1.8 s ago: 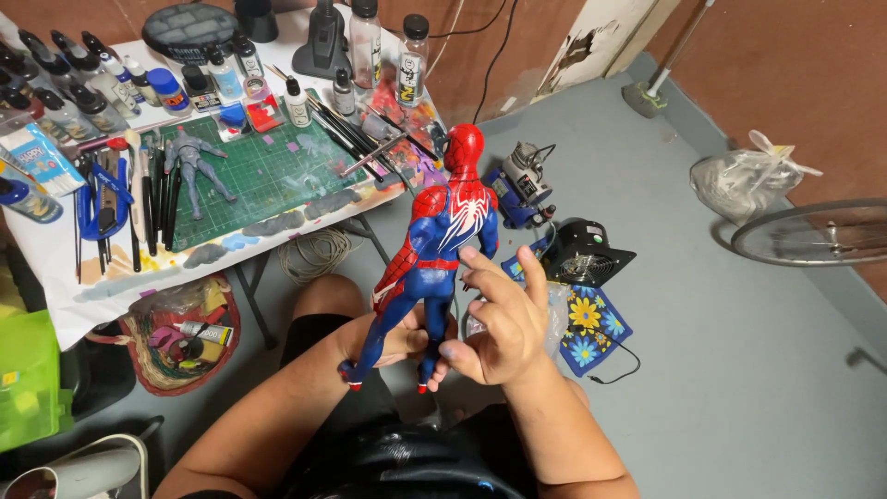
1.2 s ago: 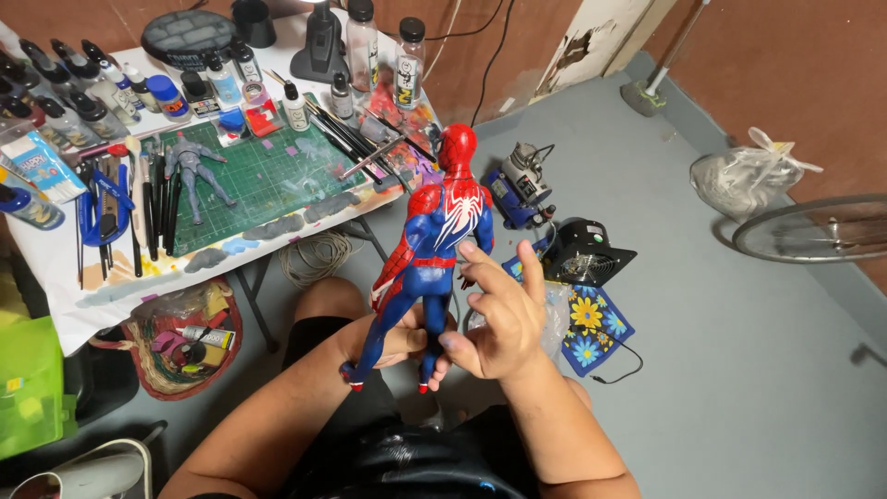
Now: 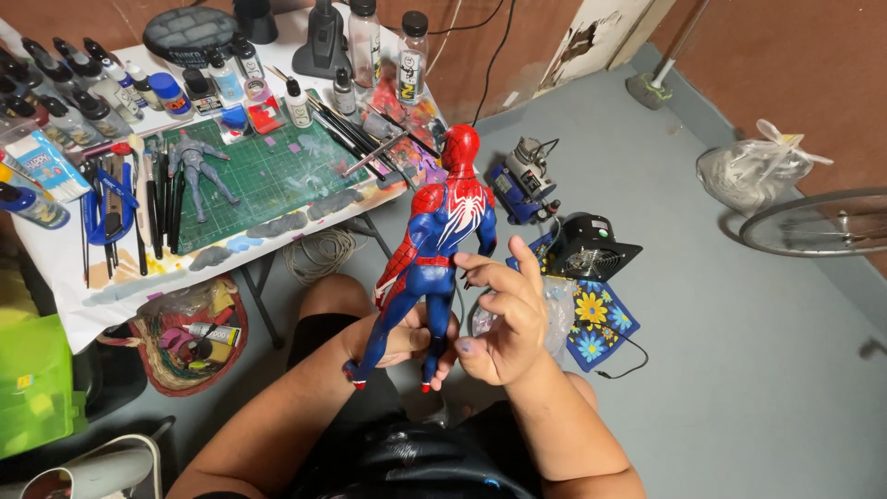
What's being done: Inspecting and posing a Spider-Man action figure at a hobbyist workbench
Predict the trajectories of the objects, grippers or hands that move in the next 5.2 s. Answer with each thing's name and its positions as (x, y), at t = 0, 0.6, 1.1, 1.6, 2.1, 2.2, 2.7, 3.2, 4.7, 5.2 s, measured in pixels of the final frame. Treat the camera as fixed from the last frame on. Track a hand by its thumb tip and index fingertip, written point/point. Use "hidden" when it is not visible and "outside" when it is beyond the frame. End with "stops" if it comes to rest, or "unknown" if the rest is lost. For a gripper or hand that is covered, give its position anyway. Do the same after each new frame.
Spider-Man action figure: (432, 258) (422, 252) (424, 265) (425, 284) (461, 275) (464, 269) (468, 266) (475, 260) (464, 271) (466, 272)
left hand: (430, 331)/(457, 338) (425, 339)/(454, 350) (422, 350)/(449, 356) (424, 358)/(447, 370) (442, 346)/(470, 348) (434, 331)/(462, 336) (434, 318)/(445, 306) (441, 326)/(436, 309) (424, 287)/(429, 266) (420, 281)/(431, 267)
right hand: (460, 341)/(483, 305) (442, 352)/(476, 311) (479, 357)/(488, 324) (513, 329)/(545, 293) (512, 248)/(490, 235) (517, 244)/(497, 232) (510, 240)/(497, 259) (518, 229)/(499, 240) (485, 282)/(506, 264) (480, 332)/(499, 323)

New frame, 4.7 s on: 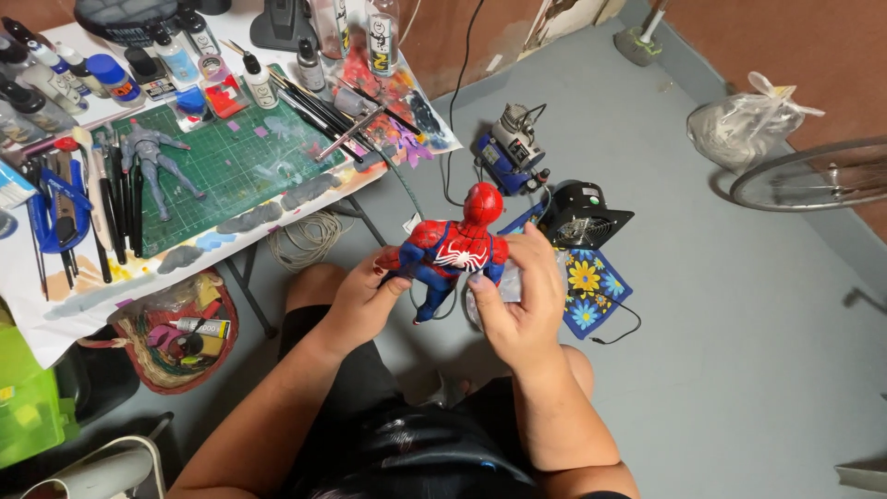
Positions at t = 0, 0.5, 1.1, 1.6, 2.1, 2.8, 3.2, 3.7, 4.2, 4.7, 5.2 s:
Spider-Man action figure: (449, 258) (452, 257) (453, 254) (452, 251) (449, 251) (449, 249) (440, 249) (434, 251) (431, 254) (430, 257) (429, 245)
left hand: (409, 275)/(413, 252) (404, 270)/(414, 254) (402, 267)/(413, 250) (399, 266)/(412, 251) (399, 266)/(412, 250) (396, 262)/(408, 246) (386, 263)/(394, 238) (375, 263)/(383, 238) (376, 265)/(381, 239) (379, 270)/(380, 244) (402, 268)/(403, 253)
right hand: (471, 272)/(492, 250) (468, 324)/(488, 314) (464, 316)/(486, 302) (467, 326)/(487, 310) (464, 319)/(483, 304) (475, 306)/(496, 299) (483, 261)/(495, 251) (484, 258)/(499, 252) (488, 254)/(493, 256) (512, 253)/(513, 265) (535, 255)/(539, 260)

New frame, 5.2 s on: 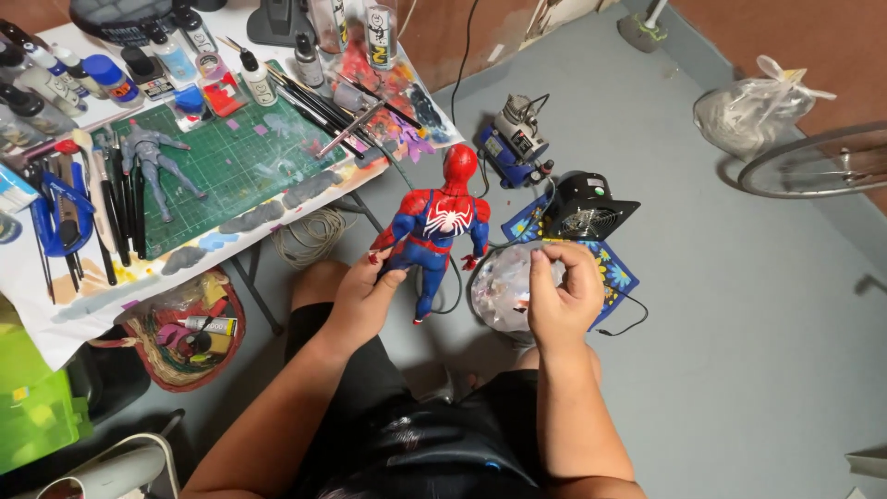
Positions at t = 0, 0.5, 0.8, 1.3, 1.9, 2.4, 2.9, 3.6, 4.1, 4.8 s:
Spider-Man action figure: (432, 241) (433, 237) (433, 237) (434, 237) (439, 238) (441, 241) (452, 253) (451, 241) stops
left hand: (406, 264)/(406, 250) (407, 264)/(411, 242) (406, 264)/(410, 242) (407, 263)/(408, 242) (407, 264)/(404, 248) (411, 273)/(416, 257) (427, 292)/(420, 266) (405, 283)/(393, 259) (406, 280)/(396, 256) (418, 273)/(415, 262)
right hand: (540, 250)/(545, 255) (521, 254)/(525, 257) (528, 258)/(521, 270) (538, 257)/(528, 266) (539, 256)/(530, 260) (537, 244)/(542, 205) (497, 246)/(515, 172) (552, 228)/(541, 174) (547, 228)/(536, 185) (490, 236)/(505, 200)

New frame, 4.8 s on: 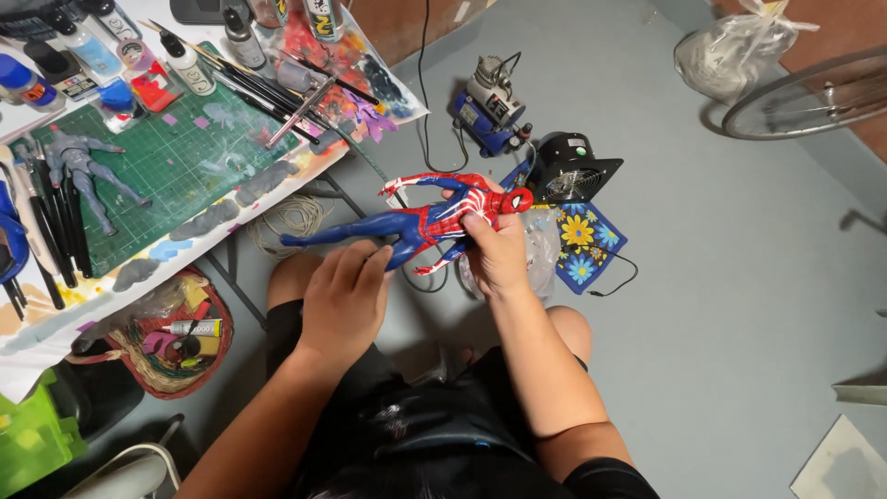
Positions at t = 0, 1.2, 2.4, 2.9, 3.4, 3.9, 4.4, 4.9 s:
Spider-Man action figure: (428, 225) (430, 268) (427, 274) (433, 272) (432, 271) (418, 259) (298, 200) (246, 202)
left hand: (391, 264)/(386, 253) (400, 295)/(415, 281) (405, 292)/(417, 278) (411, 295)/(426, 282) (415, 297)/(433, 281) (401, 285)/(418, 265) (288, 238)/(303, 203) (243, 241)/(259, 209)
right hand: (464, 216)/(477, 176) (451, 245)/(455, 191) (464, 235)/(460, 201) (481, 214)/(458, 197) (486, 208)/(463, 197) (503, 225)/(482, 220) (494, 268)/(497, 285) (473, 279)/(484, 303)

